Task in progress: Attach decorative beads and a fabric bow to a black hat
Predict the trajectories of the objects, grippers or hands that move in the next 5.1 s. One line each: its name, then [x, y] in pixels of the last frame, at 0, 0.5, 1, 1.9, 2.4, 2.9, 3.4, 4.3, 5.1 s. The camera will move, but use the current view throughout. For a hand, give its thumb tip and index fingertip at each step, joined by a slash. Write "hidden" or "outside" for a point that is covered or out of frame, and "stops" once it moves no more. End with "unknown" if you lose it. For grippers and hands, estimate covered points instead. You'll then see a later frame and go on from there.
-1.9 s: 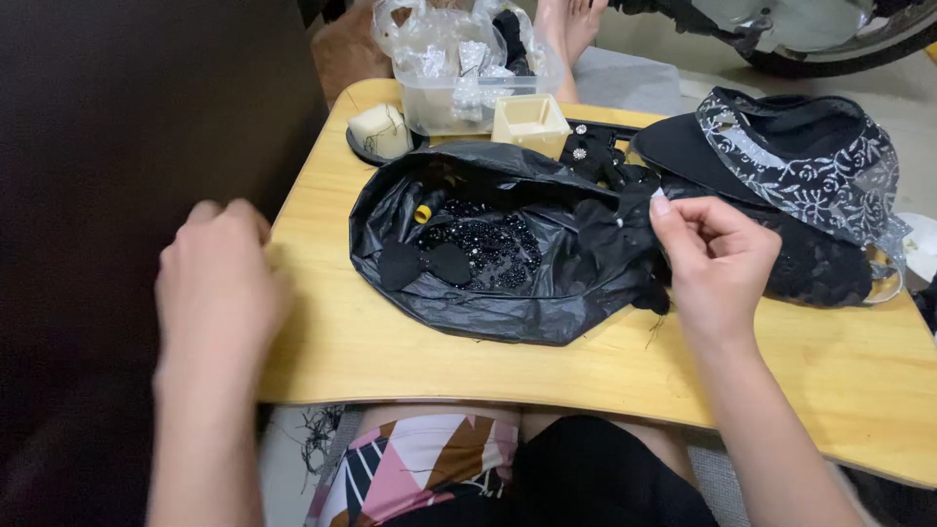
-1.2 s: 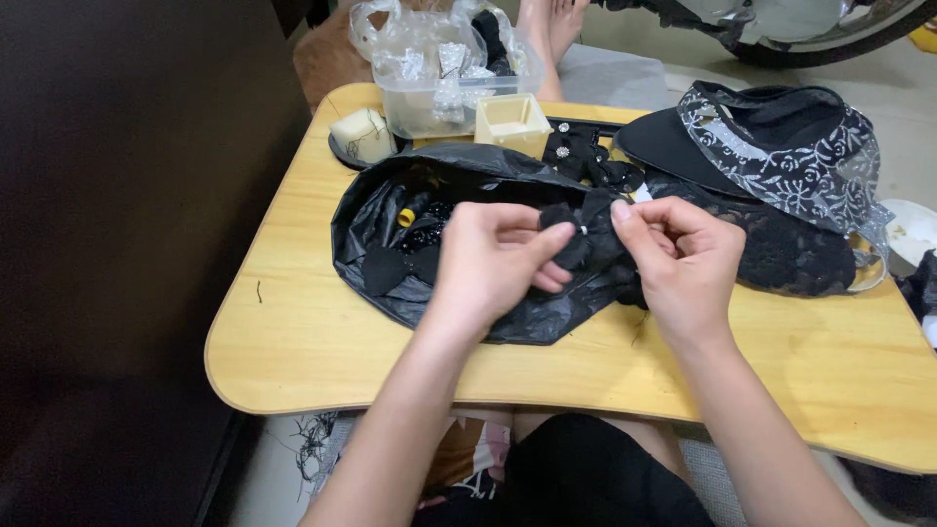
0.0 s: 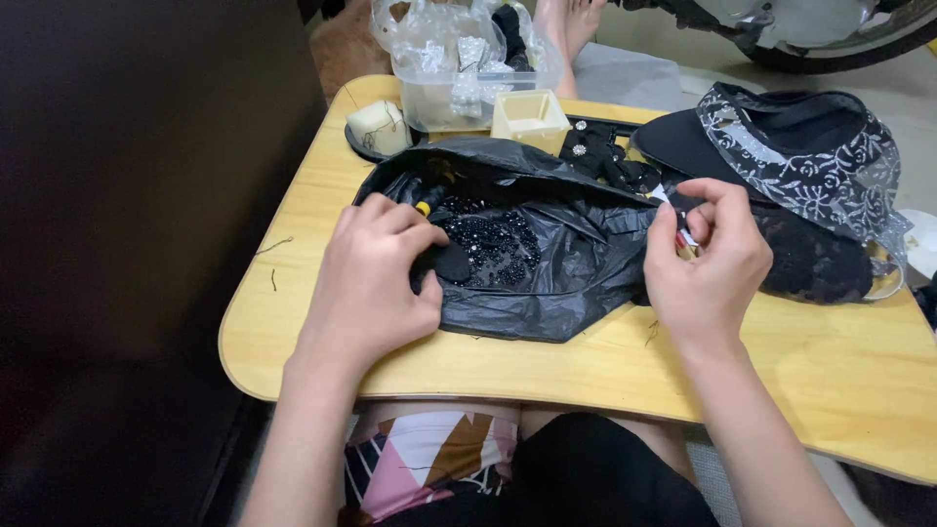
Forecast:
black fabric bow with pearl and beaded edge: [441, 261] [437, 196] [504, 234] [504, 248] [500, 268] [499, 274] [499, 279] [511, 277] [519, 282]
sewing needle with black thread: hidden hidden [568, 194] [559, 202] [554, 213] [527, 212] [525, 219] [535, 218] [545, 220]
left hand: [427, 276]/[443, 246] [444, 197]/[433, 189] [507, 215]/[500, 204] [463, 187]/[484, 206] [507, 210]/[508, 213] [512, 214]/[518, 219] [513, 219]/[520, 225] [527, 216]/[539, 227] [536, 221]/[544, 232]
right hand: [671, 209]/[683, 195] [599, 207]/[595, 207] [537, 202]/[536, 201] [533, 214]/[532, 224] [525, 227]/[524, 231] [547, 203]/[543, 211] [542, 209]/[539, 213] [542, 228]/[542, 222] [548, 239]/[548, 220]

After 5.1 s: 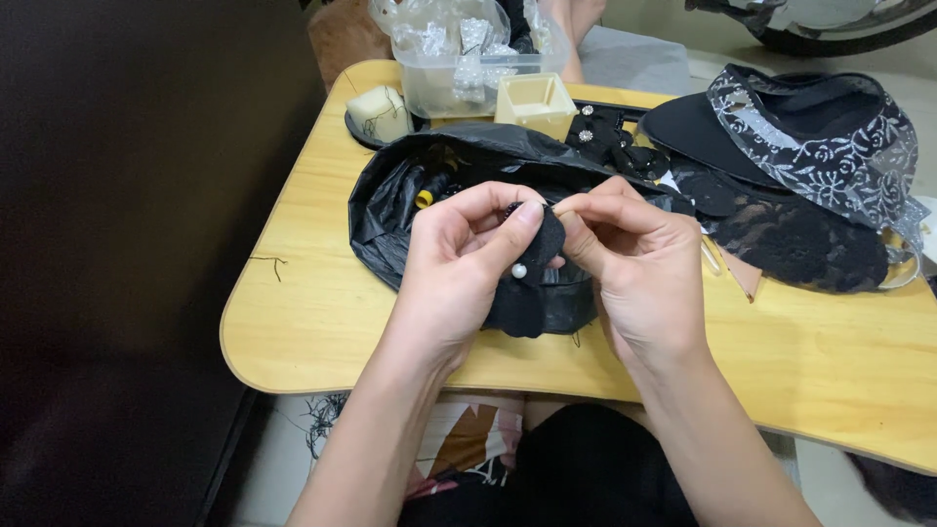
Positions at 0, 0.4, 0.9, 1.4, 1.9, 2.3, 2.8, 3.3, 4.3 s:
black fabric bow with pearl and beaded edge: [523, 271] [522, 271] [521, 277] [522, 289] [523, 284] [526, 281] [528, 281] [529, 281] [542, 289]
sewing needle with black thread: [549, 206] [547, 207] [549, 212] [552, 227] [554, 219] [554, 213] [556, 212] [556, 214] [567, 222]
left hand: [540, 208]/[548, 218] [534, 208]/[542, 215] [541, 215]/[549, 223] [545, 230]/[552, 234] [549, 219]/[557, 234] [546, 215]/[552, 226] [545, 213]/[555, 227] [547, 216]/[558, 226] [558, 226]/[564, 235]
right hand: [552, 226]/[552, 207] [552, 223]/[549, 209] [557, 230]/[558, 210] [555, 239]/[565, 228] [561, 223]/[564, 221] [563, 219]/[563, 214] [575, 223]/[563, 217] [578, 221]/[567, 214] [574, 228]/[578, 211]

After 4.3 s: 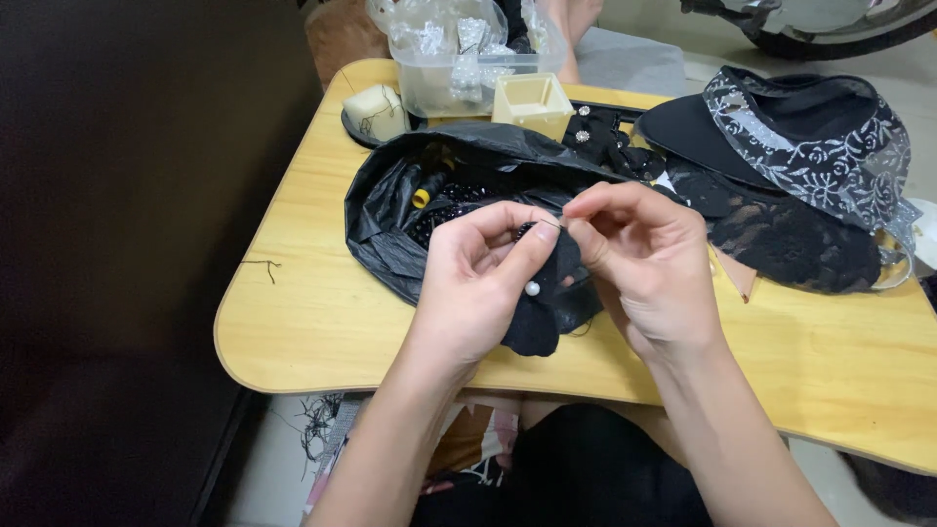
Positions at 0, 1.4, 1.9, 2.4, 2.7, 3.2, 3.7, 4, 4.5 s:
black fabric bow with pearl and beaded edge: [536, 288] [280, 245] [259, 287] stops
sewing needle with black thread: [562, 222] hidden hidden [511, 254] [509, 254] [507, 256] [508, 242] [514, 255] [512, 253]
left hand: [553, 226]/[559, 235] [263, 214]/[262, 221] [334, 250]/[338, 196] [454, 238]/[452, 237] [452, 238]/[452, 240] stops
right hand: [569, 228]/[573, 211] [723, 178]/[725, 218] [560, 242]/[558, 241] [526, 263]/[517, 254] [526, 266]/[517, 258] [523, 264]/[514, 256] [525, 254]/[507, 231] [534, 259]/[524, 254] [532, 263]/[525, 255]

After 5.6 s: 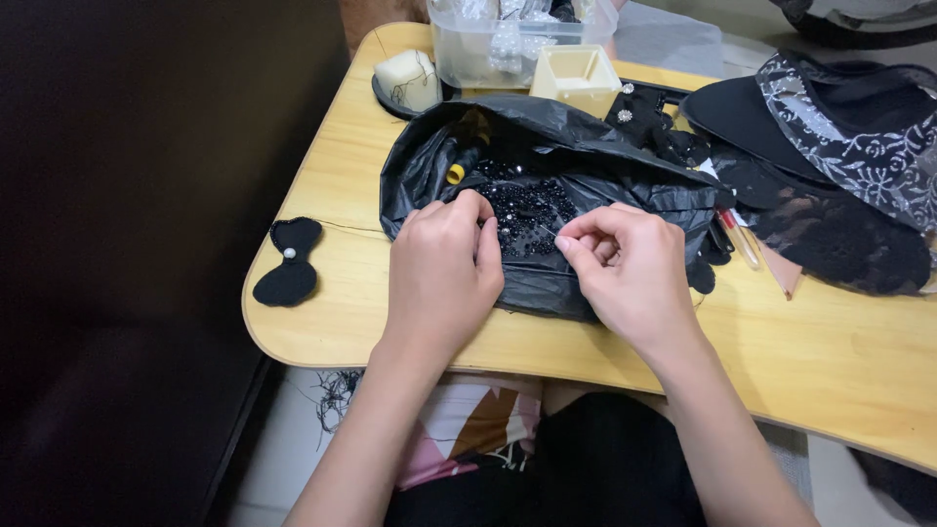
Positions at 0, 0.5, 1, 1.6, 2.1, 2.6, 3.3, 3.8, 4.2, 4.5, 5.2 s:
black fabric bow with pearl and beaded edge: [290, 261] [290, 261] [290, 261] [290, 261] [290, 261] [290, 261] [356, 251] [483, 330] [474, 320] [505, 280] [565, 274]
sewing needle with black thread: [552, 236] [546, 239] [553, 219] [580, 204] [575, 172] hidden hidden hidden hidden hidden hidden
left hand: [488, 222]/[487, 227] [487, 222]/[488, 229] [489, 225]/[488, 228] [566, 206]/[559, 209] [581, 188]/[604, 203] [610, 244]/[614, 272] [376, 188]/[384, 217] [577, 245]/[578, 264] [566, 241]/[557, 263] [534, 208]/[531, 215] [578, 240]/[583, 229]
right hand: [568, 241]/[561, 235] [565, 242]/[557, 233] [565, 228]/[549, 213] [596, 203]/[594, 195] [624, 214]/[647, 190] [692, 192]/[675, 193] [794, 173]/[791, 184] [573, 232]/[554, 205] [565, 243]/[566, 264] [568, 254]/[564, 272] [610, 235]/[607, 238]

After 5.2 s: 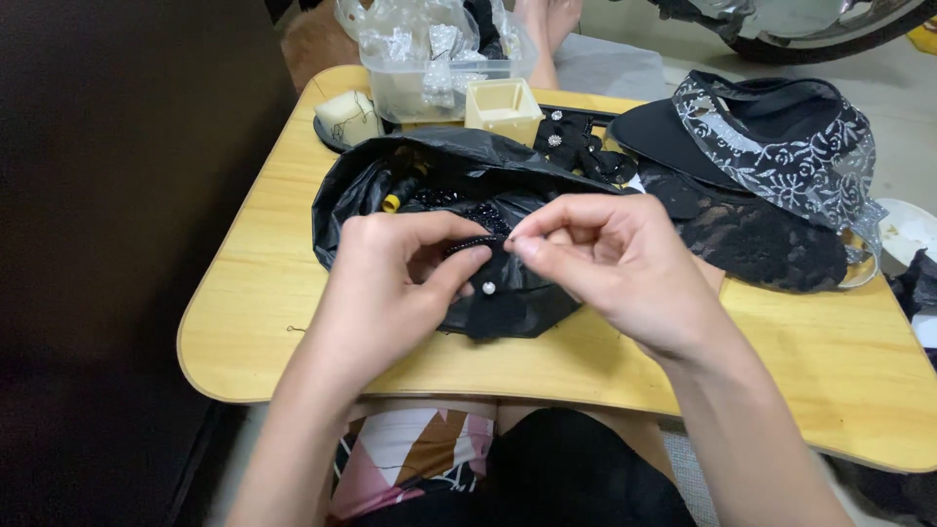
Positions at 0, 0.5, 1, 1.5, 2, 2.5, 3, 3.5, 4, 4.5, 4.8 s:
black fabric bow with pearl and beaded edge: [490, 288] [487, 285] [496, 281] [485, 280] [493, 286] [501, 290] [506, 290] [503, 290] [503, 292] [279, 224] [323, 248]
left hand: [486, 254]/[492, 244] [475, 243]/[470, 236] [395, 201]/[406, 216] [471, 240]/[471, 236] [476, 248]/[478, 236] [479, 246]/[481, 251] [475, 245]/[484, 248] [472, 242]/[477, 246] [467, 244]/[475, 256] [252, 195]/[247, 190] [300, 206]/[311, 203]
right hand: [513, 248]/[512, 251] [494, 232]/[493, 236] [494, 235]/[499, 240] [492, 237]/[491, 241] [490, 238]/[493, 239] [493, 242]/[499, 240] [496, 239]/[499, 230] [498, 242]/[494, 227] [475, 247]/[476, 239] [517, 203]/[523, 221] [503, 213]/[514, 235]

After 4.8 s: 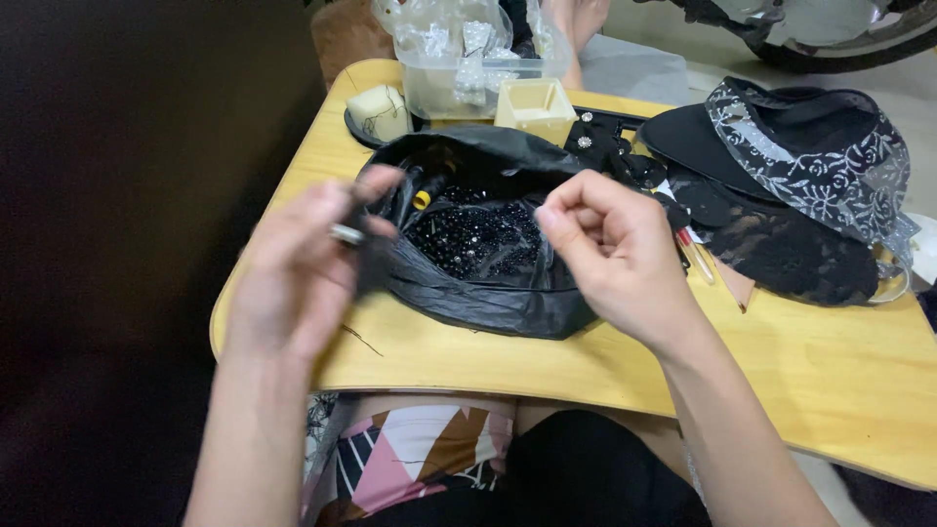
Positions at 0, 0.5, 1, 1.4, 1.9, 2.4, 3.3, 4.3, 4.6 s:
black fabric bow with pearl and beaded edge: [356, 242] [455, 285] [251, 226] [465, 316] [379, 291] [348, 293] [353, 200] [464, 216] [465, 217]
left hand: [341, 200]/[350, 197] [446, 236]/[462, 234] [234, 189]/[256, 174] [462, 261]/[467, 268] [371, 236]/[385, 241] [335, 243]/[345, 241] [304, 169]/[307, 165] [449, 200]/[450, 193] [450, 202]/[451, 195]
right hand: [539, 215]/[550, 237] [521, 235]/[529, 257] [546, 197]/[556, 216] [481, 222]/[445, 200] [493, 225]/[484, 242] [586, 184]/[594, 181] [647, 185]/[633, 189] [482, 226]/[472, 250] [485, 224]/[475, 248]

